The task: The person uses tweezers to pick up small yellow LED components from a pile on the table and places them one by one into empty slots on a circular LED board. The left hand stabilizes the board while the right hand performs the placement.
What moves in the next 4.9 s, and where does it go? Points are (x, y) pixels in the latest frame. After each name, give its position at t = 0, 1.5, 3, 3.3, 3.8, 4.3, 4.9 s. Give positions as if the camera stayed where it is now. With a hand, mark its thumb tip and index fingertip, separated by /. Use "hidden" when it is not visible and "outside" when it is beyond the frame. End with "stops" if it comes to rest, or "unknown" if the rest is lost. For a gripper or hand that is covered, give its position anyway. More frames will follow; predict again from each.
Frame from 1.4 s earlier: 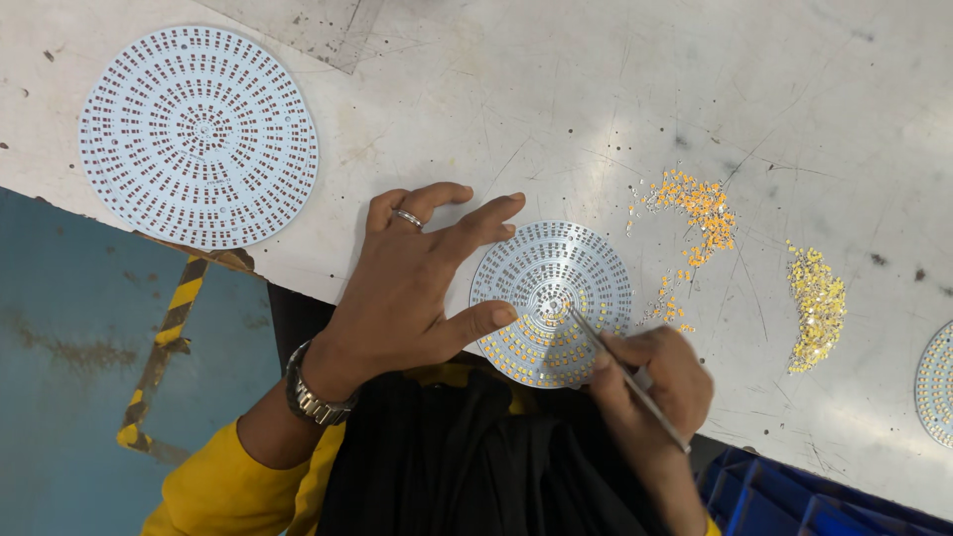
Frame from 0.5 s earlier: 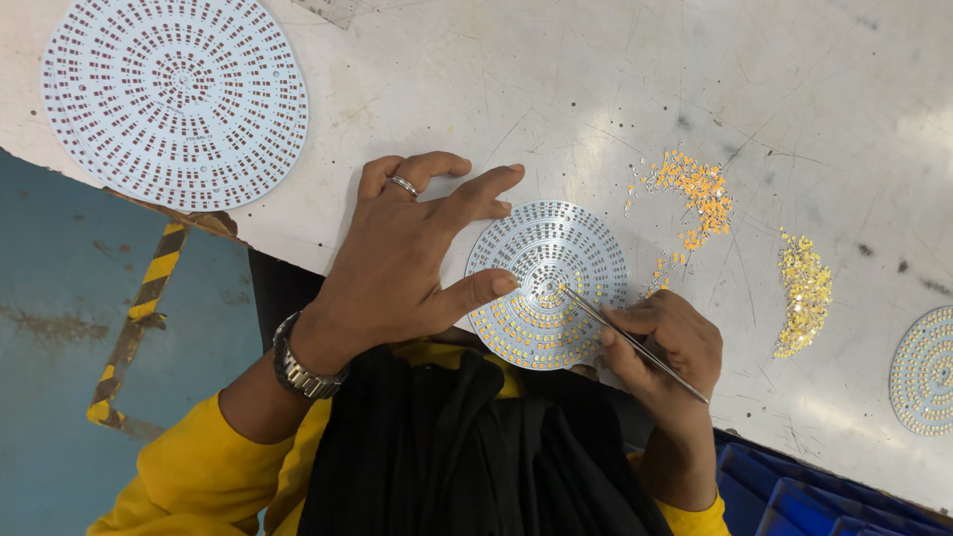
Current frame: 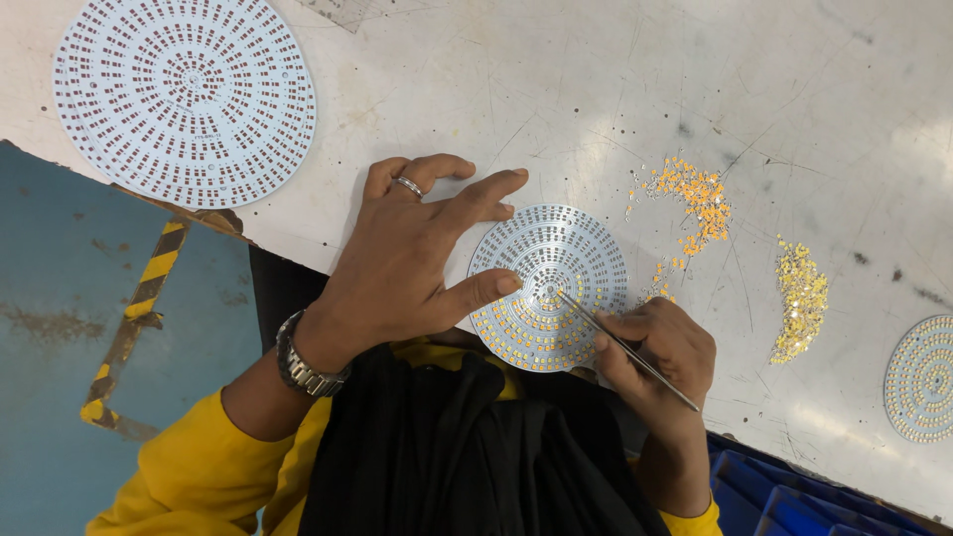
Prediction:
metal tweezers: (630, 351) (739, 416) (668, 440) (670, 422) (672, 415) (622, 396) (581, 335)
partly filled circular LED board: (548, 287) (546, 289) (542, 267) stops
small yellow LED chip: hidden hidden hidden hidden (637, 332) (584, 311) (531, 263)
left hand: (523, 286)/(518, 171) (514, 279)/(511, 171) (682, 53)/(638, 90) (632, 89)/(603, 121) (631, 102)/(608, 124) (649, 115)/(606, 138) (664, 114)/(623, 125)
right hand: (592, 332)/(606, 320) (731, 410)/(719, 387) (646, 410)/(659, 398) (649, 393)/(661, 397) (649, 384)/(662, 388) (599, 358)/(618, 365) (550, 314)/(566, 300)

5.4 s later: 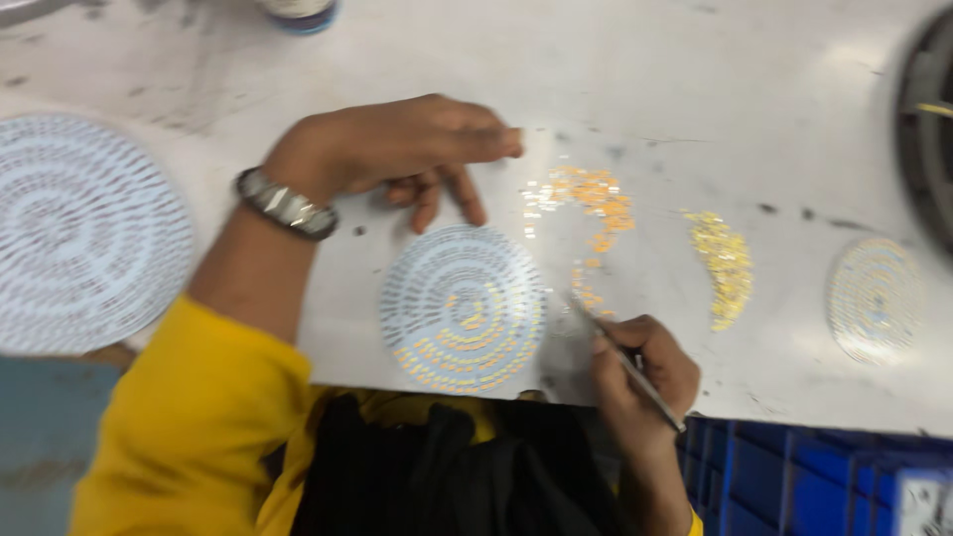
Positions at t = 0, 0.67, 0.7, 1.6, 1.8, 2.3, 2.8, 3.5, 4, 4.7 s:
metal tweezers: (628, 366) (630, 354) (630, 354) (589, 388) (584, 389) (677, 378) (653, 390) (643, 393) (643, 403) (589, 422)
small yellow LED chip: hidden hidden hidden hidden hidden hidden hidden hidden (567, 346) (515, 372)
left hand: (515, 142)/(502, 158) (505, 143)/(508, 156) (506, 142)/(510, 156) (548, 184)/(533, 186) (547, 184)/(531, 188) (538, 185)/(527, 188) (528, 190)/(532, 184) (523, 193)/(529, 186) (531, 192)/(530, 185) (532, 191)/(525, 189)
right hand: (600, 334)/(604, 333) (606, 334)/(615, 326) (605, 334)/(615, 326) (554, 383)/(563, 365) (549, 385)/(558, 364) (648, 356)/(656, 355) (623, 374)/(634, 367) (610, 376)/(626, 371) (610, 386)/(621, 379) (558, 408)/(571, 398)

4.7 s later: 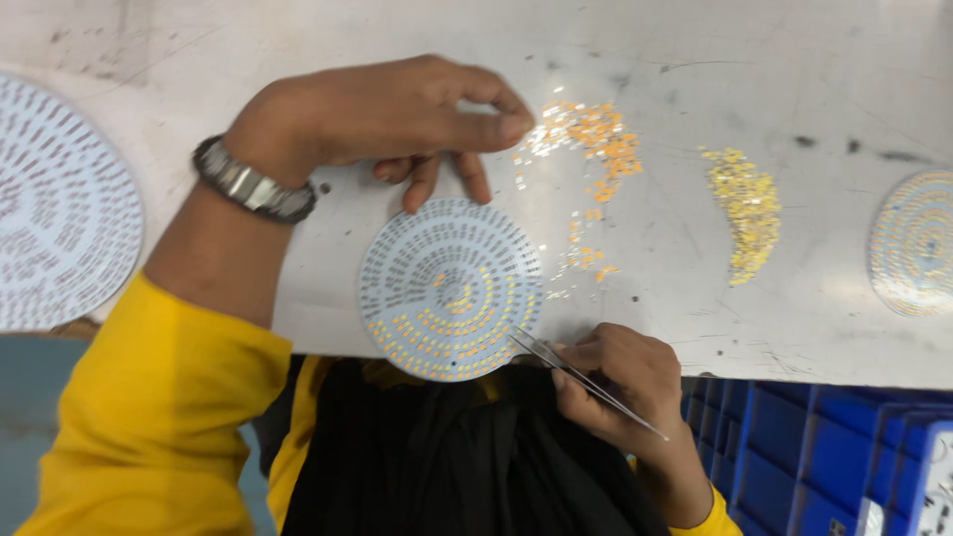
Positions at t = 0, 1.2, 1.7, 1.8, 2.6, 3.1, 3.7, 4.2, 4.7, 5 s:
metal tweezers: (590, 384) (651, 349) (663, 384) (689, 362) (608, 398) (611, 385) (667, 345) (640, 345) (636, 359) (618, 358)
small yellow LED chip: hidden hidden hidden hidden hidden hidden hidden hidden (551, 312) (532, 322)
right hand: (558, 370)/(571, 359) (620, 327)/(632, 319) (638, 374)/(635, 361) (726, 369)/(695, 371) (579, 374)/(591, 371) (576, 372)/(593, 358) (637, 324)/(646, 319) (606, 330)/(622, 321) (600, 350)/(608, 335) (586, 359)/(589, 340)

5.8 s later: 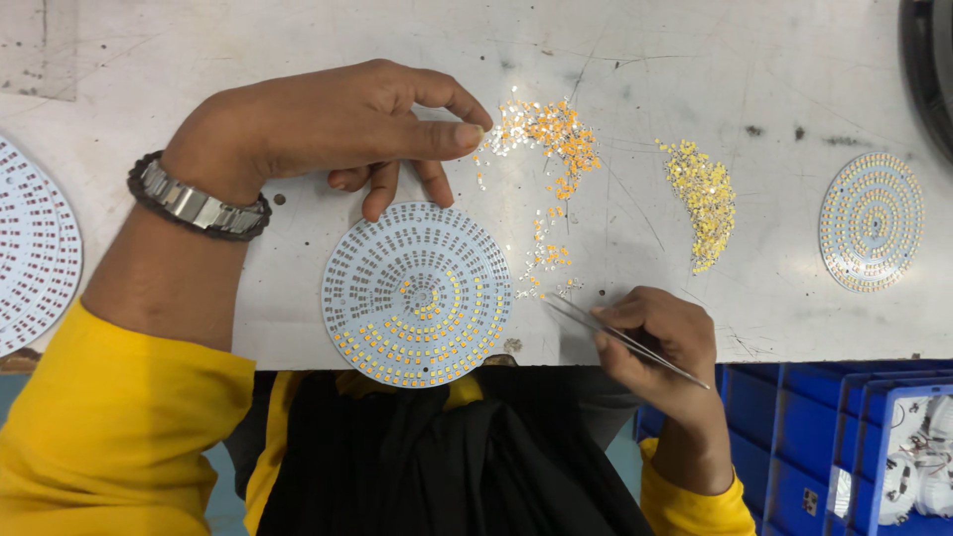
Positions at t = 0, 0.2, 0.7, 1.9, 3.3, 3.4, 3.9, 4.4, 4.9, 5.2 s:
metal tweezers: (627, 341) (622, 340) (606, 353) (612, 324) (569, 358) (567, 358) (614, 326) (615, 319) (608, 321) (601, 342)
small yellow LED chip: (542, 296) (542, 296) (516, 320) hidden hidden hidden hidden hidden hidden hidden
right hand: (593, 334)/(606, 322) (591, 333)/(603, 322) (574, 352)/(577, 338) (577, 319)/(586, 300) (532, 353)/(541, 340) (530, 353)/(541, 340) (584, 319)/(591, 303) (583, 310)/(590, 296) (577, 315)/(585, 297) (568, 343)/(570, 329)

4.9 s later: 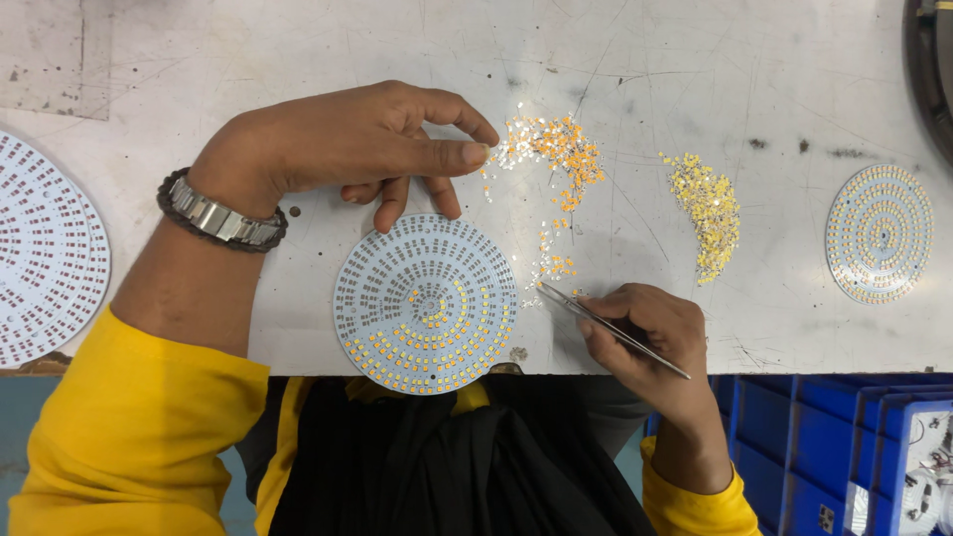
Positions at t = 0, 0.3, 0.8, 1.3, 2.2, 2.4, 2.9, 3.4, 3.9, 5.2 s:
metal tweezers: (614, 331) (606, 351) (615, 337) (612, 324) (618, 325) (615, 326) (616, 322) (615, 321) (616, 329) (671, 321)
left hand: (483, 161)/(491, 140) (485, 160)/(489, 144) (484, 161)/(490, 141) (490, 159)/(493, 143) (486, 161)/(493, 144) (490, 161)/(494, 144) (482, 165)/(494, 140) (483, 163)/(494, 141) (487, 169)/(492, 157) (495, 178)/(498, 162)
right hand: (583, 325)/(591, 307) (574, 352)/(575, 338) (582, 332)/(586, 323) (582, 316)/(590, 302) (587, 316)/(591, 307) (582, 322)/(588, 308) (582, 315)/(588, 301) (582, 316)/(588, 303) (582, 331)/(586, 318) (632, 312)/(633, 300)

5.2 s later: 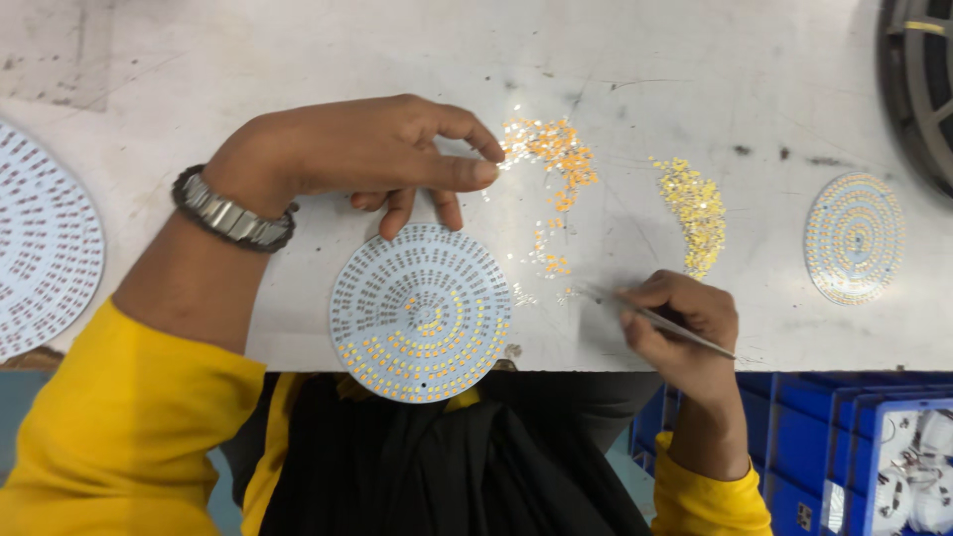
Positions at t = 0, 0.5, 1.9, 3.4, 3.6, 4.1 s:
metal tweezers: (660, 320) (635, 312) (564, 371) (645, 327) (654, 325) (646, 325)
right hand: (623, 312)/(623, 300) (603, 308)/(611, 293) (536, 367)/(541, 352) (616, 316)/(622, 303) (627, 310)/(632, 300) (617, 315)/(623, 304)

